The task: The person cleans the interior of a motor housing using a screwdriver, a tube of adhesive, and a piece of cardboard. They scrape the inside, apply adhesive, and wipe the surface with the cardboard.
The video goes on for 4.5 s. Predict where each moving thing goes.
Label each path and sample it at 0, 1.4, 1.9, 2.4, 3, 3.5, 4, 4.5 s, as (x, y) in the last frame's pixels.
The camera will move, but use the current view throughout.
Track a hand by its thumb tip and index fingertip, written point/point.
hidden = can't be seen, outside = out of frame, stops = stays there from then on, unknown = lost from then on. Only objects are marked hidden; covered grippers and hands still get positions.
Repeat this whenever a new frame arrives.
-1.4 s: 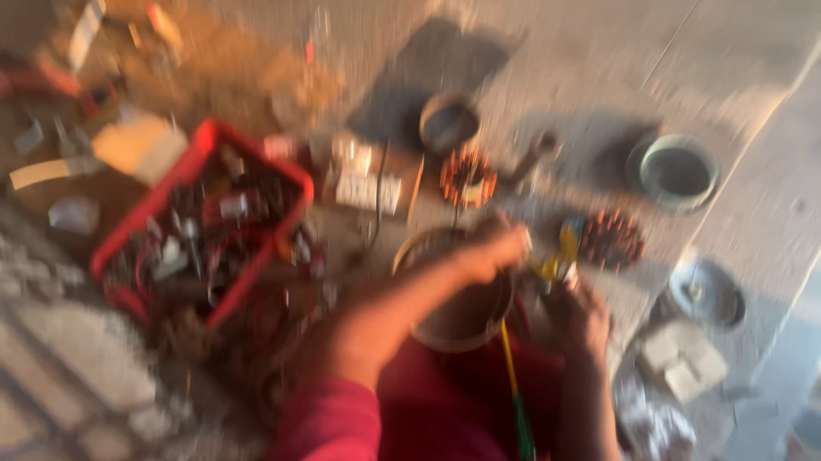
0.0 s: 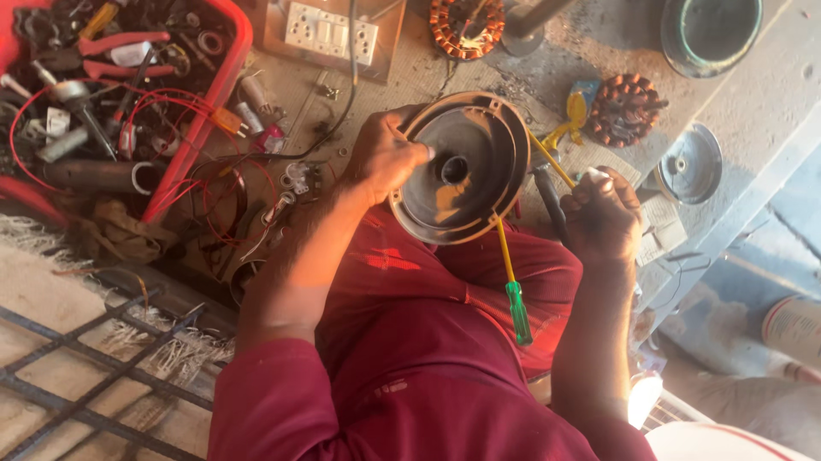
small dark metal motor housing: (458, 168) (443, 193) (413, 173) (463, 156) stops
large brass-coloured motor cover: hidden hidden (611, 386) (611, 386) (611, 386) (582, 374) (556, 364) hidden
small white piece of cardboard: (594, 175) (617, 216) (599, 186) (562, 224) (580, 274) (516, 128) (394, 133) (354, 127)
left hand: (428, 150)/(414, 127) (401, 221)/(427, 200) (405, 237)/(405, 240) (523, 255)/(521, 237) (578, 284)/(580, 280) (519, 147)/(516, 154) (397, 150)/(402, 146) (359, 144)/(363, 143)
right hand: (611, 181)/(606, 170) (628, 223)/(613, 218) (607, 198)/(600, 185) (569, 244)/(564, 234) (624, 313)/(624, 296) (647, 354)/(647, 350) (564, 356)/(565, 352) (623, 326)/(627, 317)

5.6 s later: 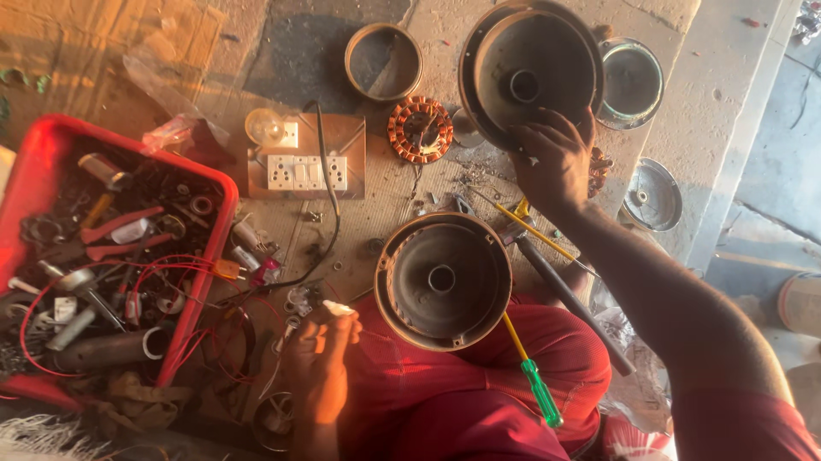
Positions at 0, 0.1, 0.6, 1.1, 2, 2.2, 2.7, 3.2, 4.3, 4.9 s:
small dark metal motor housing: (443, 280) (443, 280) (432, 285) (569, 243) (499, 183) stops
large brass-coloured motor cover: (529, 78) (530, 78) (518, 81) (518, 81) (518, 81) (518, 81) (522, 73) (468, 198) (471, 240) (471, 241)
small white piece of cardboard: (337, 309) (348, 309) (348, 316) (344, 308) (520, 240) (530, 243) (585, 257) (544, 264) hidden hidden
left hand: (342, 319)/(349, 315) (349, 321)/(356, 318) (354, 324)/(361, 320) (347, 318)/(354, 313) (521, 252)/(525, 254) (529, 255)/(532, 254) (491, 82)/(476, 89) (405, 223)/(412, 189) (429, 277)/(445, 232) (431, 276)/(448, 234)
right hand: (513, 142)/(509, 130) (512, 148)/(511, 129) (475, 274)/(483, 251) (622, 258)/(614, 244) (537, 258)/(517, 241) (538, 254)/(520, 236) (592, 266)/(586, 249) (561, 272)/(540, 264) (452, 239)/(448, 237) (449, 234)/(448, 234)

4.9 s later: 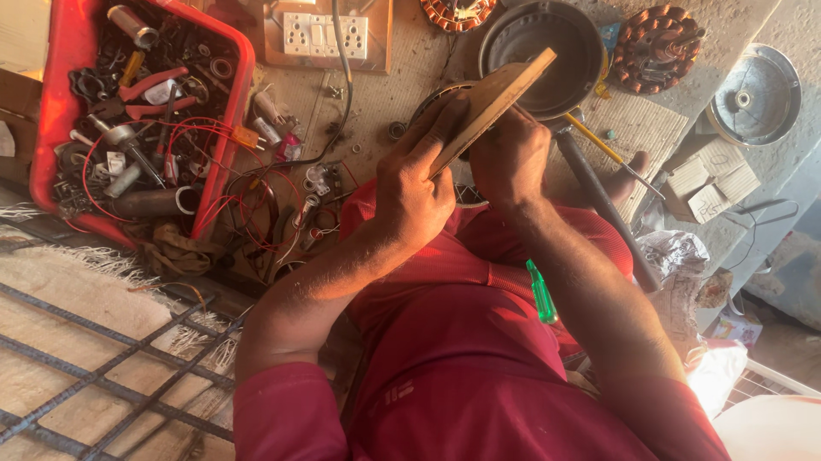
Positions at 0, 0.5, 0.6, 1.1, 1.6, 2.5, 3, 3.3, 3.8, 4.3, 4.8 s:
large brass-coloured motor cover: (488, 110) (488, 110) (486, 110) (486, 112) (486, 112) (496, 100) (515, 101) stops
left hand: (441, 155)/(461, 98) (440, 153)/(458, 95) (438, 152)/(458, 93) (439, 152)/(456, 96) (435, 154)/(451, 98) (476, 161)/(459, 104) (471, 150)/(490, 95) (467, 147)/(488, 97) stops
right hand: (474, 114)/(473, 115) (473, 114)/(470, 114) (469, 121)/(468, 121) (470, 125)/(464, 126) (469, 126)/(464, 126) outside (652, 62)/(654, 50) (514, 112)/(516, 113) (497, 107)/(500, 101) (494, 108)/(497, 103) (498, 97)/(503, 93)

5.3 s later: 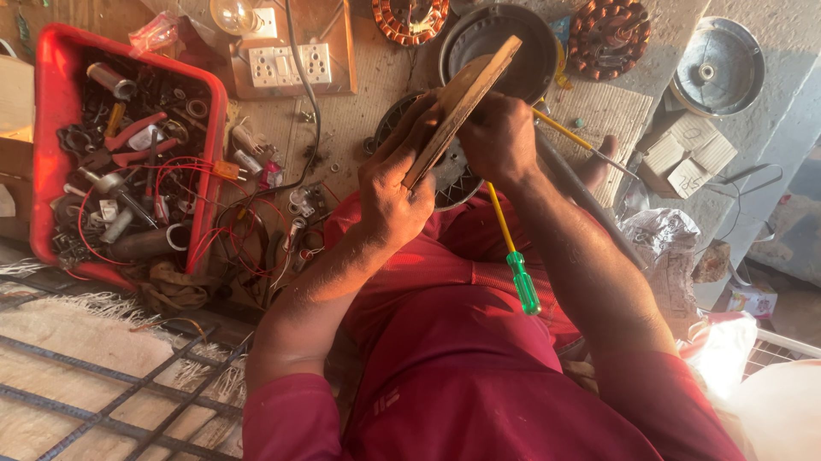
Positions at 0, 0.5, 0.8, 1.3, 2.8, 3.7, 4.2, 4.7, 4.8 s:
large brass-coloured motor cover: (460, 109) (461, 113) (461, 109) (456, 112) (445, 117) stops
left hand: (423, 156)/(433, 111) (421, 155)/(433, 111) (422, 156)/(434, 111) (420, 155)/(429, 113) (412, 164)/(418, 120) stops
right hand: (454, 112)/(457, 109) (453, 108)/(460, 106) (463, 110)/(462, 105) (499, 124)/(498, 124) (445, 126)/(445, 115) (440, 123)/(437, 121) (439, 127)/(436, 126) (443, 122)/(447, 118) (443, 124)/(447, 120)

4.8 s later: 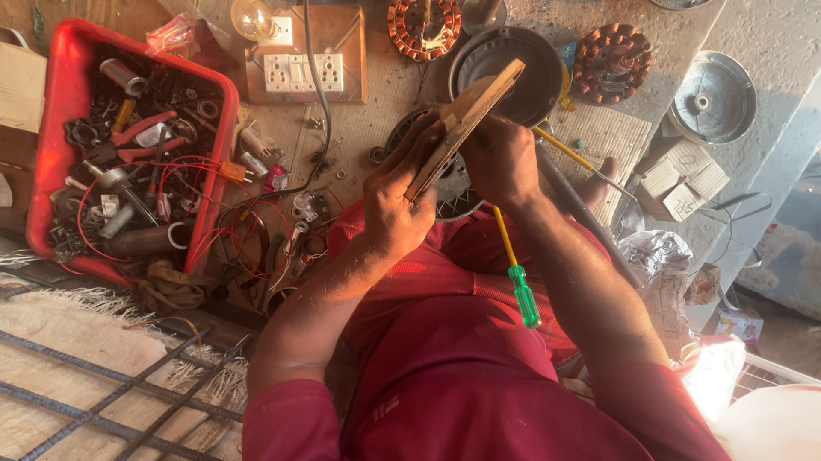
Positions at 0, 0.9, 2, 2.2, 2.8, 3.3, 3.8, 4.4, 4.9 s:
large brass-coloured motor cover: (462, 127) (460, 133) (450, 131) (450, 131) (450, 131) (447, 132) (444, 136) (438, 133) (416, 144)
small white piece of cardboard: hidden hidden hidden hidden hidden hidden (540, 134) (637, 107) (619, 107)
left hand: (428, 167)/(437, 126) (435, 174)/(431, 127) (417, 169)/(429, 126) (416, 169)/(428, 126) (418, 166)/(429, 127) (416, 168)/(425, 128) (413, 166)/(421, 129) (402, 174)/(409, 137) (383, 190)/(375, 180)
right hand: (458, 132)/(461, 128) (552, 18)/(541, 31) (451, 137)/(449, 126) (444, 139)/(439, 131) (451, 139)/(446, 126) (447, 140)/(443, 135) (554, 146)/(535, 134) (629, 121)/(636, 113) (614, 114)/(612, 111)

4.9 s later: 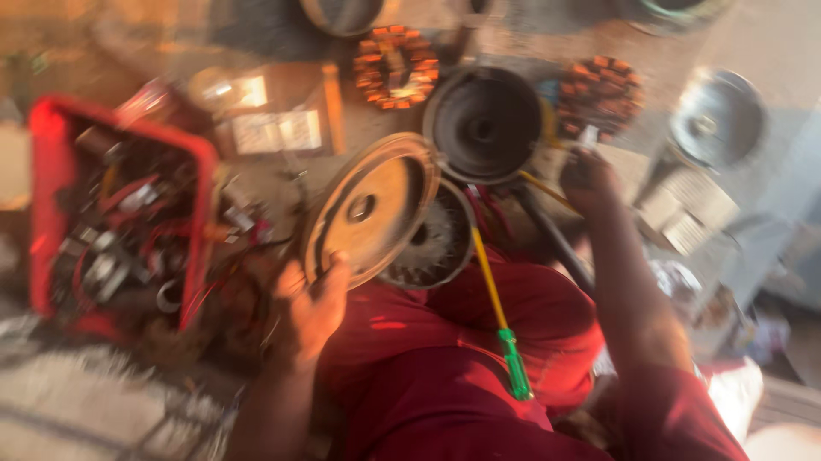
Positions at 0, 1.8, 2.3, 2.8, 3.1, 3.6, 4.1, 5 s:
large brass-coloured motor cover: (371, 210) hidden outside outside outside outside outside outside
shiny steel ball bearing: hidden hidden hidden hidden (215, 254) (340, 101) outside outside
left hand: (340, 260)/(332, 250) (265, 291)/(263, 286) (282, 290)/(265, 281) (232, 291)/(220, 285) (230, 264)/(206, 240) (358, 125)/(329, 78) outside outside

